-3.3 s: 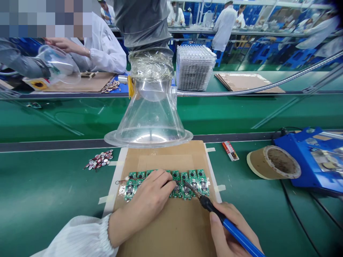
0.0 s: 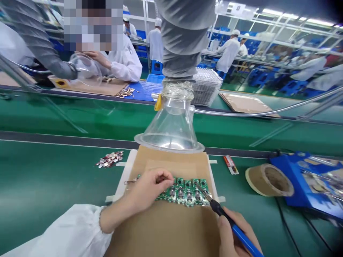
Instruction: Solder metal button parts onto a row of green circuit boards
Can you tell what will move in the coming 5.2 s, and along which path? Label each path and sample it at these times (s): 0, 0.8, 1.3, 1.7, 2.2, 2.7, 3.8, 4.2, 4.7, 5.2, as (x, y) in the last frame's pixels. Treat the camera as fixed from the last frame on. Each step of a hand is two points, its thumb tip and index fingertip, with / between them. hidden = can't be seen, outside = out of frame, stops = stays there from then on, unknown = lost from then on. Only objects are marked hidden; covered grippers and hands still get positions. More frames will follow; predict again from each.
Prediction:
blue soldering iron: (228, 219) (243, 225) (240, 226) (238, 226) (236, 224) (236, 224) (236, 224) (235, 222) stops
metal button part with wires: (171, 180) (190, 182) stops
left hand: (172, 182)/(171, 186) (186, 183)/(186, 189) (189, 184)/(189, 188) (189, 182)/(187, 187) stops
right hand: (222, 214)/(222, 212) (231, 214)/(230, 210) (227, 218)/(228, 211) (226, 217)/(225, 211) (226, 214)/(224, 209) (225, 214)/(223, 210) (223, 215)/(222, 209) (224, 212)/(222, 207) stops

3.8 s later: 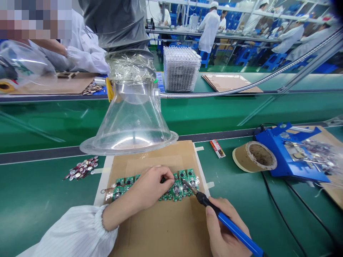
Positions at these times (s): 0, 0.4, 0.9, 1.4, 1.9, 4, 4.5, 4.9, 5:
blue soldering iron: (220, 215) (219, 213) (218, 212) (218, 213) (220, 213) (293, 210) (290, 198) (253, 199) (239, 199)
metal button part with wires: hidden hidden hidden hidden hidden hidden hidden (110, 183) (122, 184)
right hand: (207, 208)/(206, 202) (208, 204)/(206, 200) (206, 206)/(205, 201) (207, 204)/(206, 200) (209, 205)/(206, 200) (277, 194)/(283, 189) (282, 185)/(294, 181) unknown

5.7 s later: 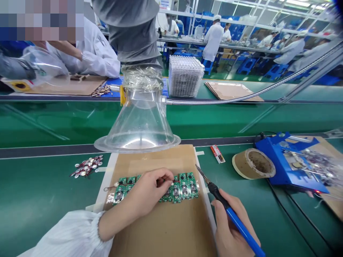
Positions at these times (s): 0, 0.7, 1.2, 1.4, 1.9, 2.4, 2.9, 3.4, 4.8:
metal button part with wires: (173, 182) (182, 178) stops
left hand: (172, 181)/(172, 186) (179, 177)/(180, 184) stops
right hand: (218, 200)/(217, 194) (222, 202)/(219, 197) (220, 205)/(217, 201) (220, 206)/(217, 202) (219, 205)/(215, 202) (219, 205)/(216, 202) (219, 205)/(216, 203) (220, 204)/(217, 202) (218, 207)/(215, 203)

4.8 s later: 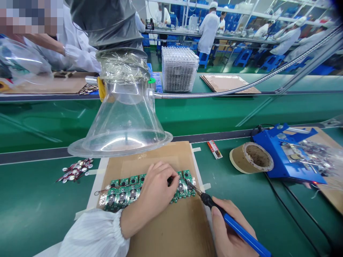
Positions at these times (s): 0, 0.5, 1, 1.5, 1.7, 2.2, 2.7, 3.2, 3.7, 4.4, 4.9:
blue soldering iron: (225, 215) (226, 215) (224, 214) (222, 214) (222, 214) (220, 216) (221, 217) (225, 219) (239, 222) (295, 192) (292, 196)
left hand: (174, 175)/(174, 184) (174, 175)/(174, 184) (174, 175)/(174, 184) (173, 175)/(174, 185) (173, 175)/(174, 185) (174, 175)/(175, 185) (174, 176)/(175, 186) (173, 176)/(174, 185) (174, 178)/(176, 182) (66, 235)/(79, 222) outside/(83, 236)
right hand: (215, 206)/(211, 202) (215, 206)/(212, 203) (214, 205)/(209, 200) (212, 208)/(209, 202) (210, 208)/(208, 202) (211, 207)/(208, 202) (211, 208)/(208, 203) (217, 207)/(214, 204) (225, 209)/(226, 202) (268, 168)/(269, 167) (216, 214)/(212, 199)

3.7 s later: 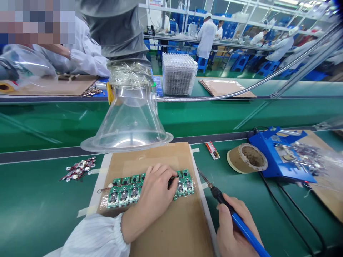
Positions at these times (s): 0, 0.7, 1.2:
blue soldering iron: (233, 213) (285, 188) (282, 192)
left hand: (174, 177)/(176, 181) (72, 229)/(82, 218) outside/(86, 233)
right hand: (222, 205)/(222, 198) (262, 167)/(264, 166) (214, 210)/(210, 197)

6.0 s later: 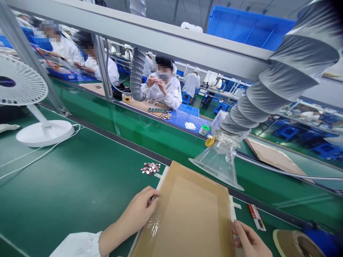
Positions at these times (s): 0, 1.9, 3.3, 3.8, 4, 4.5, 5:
brown cardboard sheet: (192, 214) (193, 215) outside (110, 219) (143, 215) (186, 204) (191, 216)
left hand: (157, 197)/(161, 200) (162, 197)/(160, 190) (88, 195)/(106, 188) unknown
right hand: (235, 219)/(233, 223) (230, 198)/(229, 198) unknown

